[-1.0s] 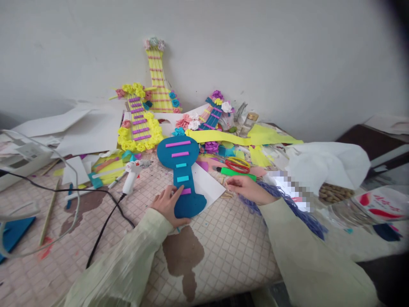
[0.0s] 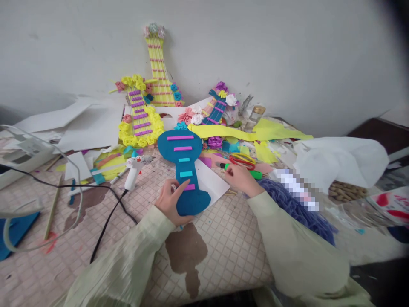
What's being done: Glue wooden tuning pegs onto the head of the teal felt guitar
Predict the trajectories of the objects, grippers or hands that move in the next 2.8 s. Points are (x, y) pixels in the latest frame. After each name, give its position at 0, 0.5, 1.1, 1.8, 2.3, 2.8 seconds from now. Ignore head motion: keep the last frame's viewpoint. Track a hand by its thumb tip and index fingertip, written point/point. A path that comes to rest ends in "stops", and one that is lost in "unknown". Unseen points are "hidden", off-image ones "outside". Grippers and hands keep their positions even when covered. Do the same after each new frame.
teal felt guitar: (184, 162) (185, 159) (190, 150) (190, 137) (188, 135) (193, 135)
small wooden peg: hidden (208, 185) (214, 184) (211, 191) (204, 191) (203, 192)
left hand: (191, 215)/(189, 181) (199, 215)/(185, 176) (201, 209)/(194, 185) (193, 192)/(187, 180) (197, 195)/(199, 188) (198, 202)/(198, 192)
right hand: (224, 174)/(225, 177) (208, 186)/(208, 188) (214, 188)/(213, 188) (217, 194)/(212, 190) (212, 195)/(207, 194) (208, 195)/(203, 197)

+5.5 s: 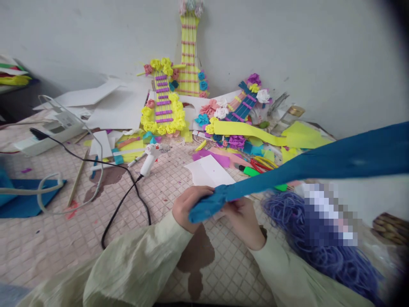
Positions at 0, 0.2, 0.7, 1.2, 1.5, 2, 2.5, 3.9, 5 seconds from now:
teal felt guitar: (300, 166) (270, 142) (235, 135) (233, 136) (232, 133) (231, 137) (258, 137) (244, 139) (251, 139)
left hand: (211, 203)/(215, 195) (208, 193)/(208, 194) (210, 193)/(206, 185) (211, 195)/(208, 191) (210, 195)/(207, 190) (207, 194)/(205, 187) (207, 194)/(208, 197) (210, 193)/(204, 200) (211, 197)/(208, 187)
right hand: (218, 201)/(216, 202) (220, 196)/(219, 198) (217, 199)/(216, 189) (212, 198)/(212, 198) (216, 198)/(213, 198) (214, 200)/(209, 199) (218, 203)/(213, 198) (217, 202)/(211, 197) (224, 195)/(221, 192)

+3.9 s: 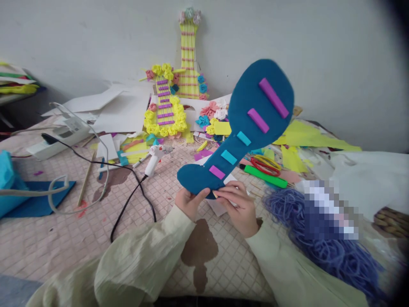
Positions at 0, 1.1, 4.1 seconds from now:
teal felt guitar: (243, 138) (250, 137) (213, 216)
small wooden peg: hidden (220, 196) (200, 168)
left hand: (212, 190)/(207, 197) (213, 193)/(211, 185) (194, 166)/(195, 165)
right hand: (219, 198)/(213, 194) (226, 192)/(223, 189) (257, 162)/(255, 159)

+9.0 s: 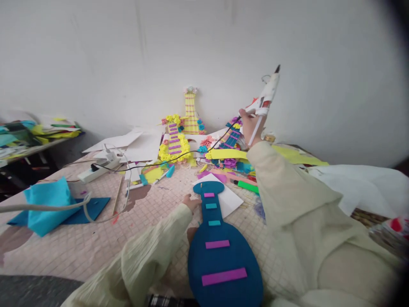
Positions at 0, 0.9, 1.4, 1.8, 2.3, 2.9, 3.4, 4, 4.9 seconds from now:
teal felt guitar: (214, 224) (217, 226) (208, 226) (203, 212) (168, 220) (169, 226) (162, 231) (163, 198) (180, 173)
white hot glue gun: (267, 96) (269, 127) (306, 163) (328, 205) (273, 173) (231, 182) (230, 189) (237, 179) (263, 179)
small wooden peg: (201, 185) (204, 174) (190, 169) (196, 160) (212, 186) (211, 195) (207, 205) (215, 197) (226, 187)
left hand: (198, 196)/(196, 196) (210, 184)/(205, 179) (194, 177)/(190, 167) (195, 168)/(192, 156) (213, 192)/(217, 188) (206, 199)/(205, 185) (197, 242)/(201, 234) (211, 215)/(202, 199) (217, 190)/(212, 183)
right hand: (241, 111)/(250, 103) (253, 135)/(255, 132) (284, 172)/(280, 174) (296, 211)/(292, 211) (260, 179)/(259, 183) (221, 197)/(224, 193) (218, 206)/(222, 199) (223, 192)/(223, 186) (248, 180)/(247, 180)

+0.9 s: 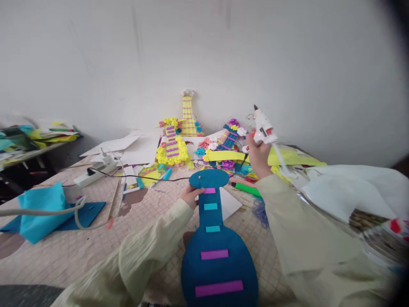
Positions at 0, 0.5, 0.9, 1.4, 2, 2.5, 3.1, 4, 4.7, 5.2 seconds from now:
teal felt guitar: (213, 229) (200, 231) (192, 218) (160, 225) (163, 231) (156, 236) (157, 202) (176, 175) (155, 180) (157, 179)
white hot glue gun: (264, 128) (300, 164) (321, 208) (269, 175) (227, 184) (226, 191) (233, 181) (259, 181) hidden hidden
small wooden peg: (200, 177) (184, 172) (187, 163) (206, 189) (207, 198) (202, 208) (211, 200) (223, 190) (210, 188) (211, 188)
left hand: (206, 186)/(202, 182) (187, 180)/(184, 170) (186, 172)/(183, 159) (207, 196)/(211, 191) (202, 202)/(200, 188) (192, 247)/(197, 239) (206, 218)/(198, 202) (213, 193)/(209, 186) (199, 190)/(191, 181) (201, 189)/(192, 181)
right hand: (248, 136)/(251, 133) (278, 174)/(274, 176) (290, 214)/(286, 214) (255, 181)/(254, 185) (217, 200)/(220, 196) (214, 209)/(218, 202) (219, 194)/(219, 188) (244, 182)/(244, 182) unknown

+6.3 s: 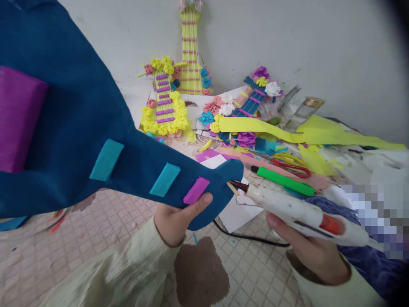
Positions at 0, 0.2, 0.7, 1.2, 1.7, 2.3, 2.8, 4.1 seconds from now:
teal felt guitar: (107, 160) (107, 160) (107, 159) (118, 153) (122, 154) (136, 154) (154, 148) (177, 148)
white hot glue gun: (299, 214) (298, 214) (298, 214) (297, 216) (290, 229) (264, 218) (263, 203) (264, 193)
small wooden peg: (233, 188) (232, 189) (231, 188) (228, 184) (220, 178) (218, 169) (220, 161) hidden
left hand: (211, 193)/(194, 168) (210, 193)/(192, 168) (211, 193)/(195, 169) (210, 189)/(198, 166) (206, 187)/(193, 173) (206, 177)/(198, 169) (211, 170)/(205, 161) (213, 182)/(215, 172)
right hand: (267, 219)/(263, 199) (267, 218)/(259, 208) (269, 218)/(266, 220) (272, 215)/(276, 228) (265, 220)/(272, 233) (256, 220)/(261, 223) (261, 211)/(264, 214) (252, 201)/(248, 205)

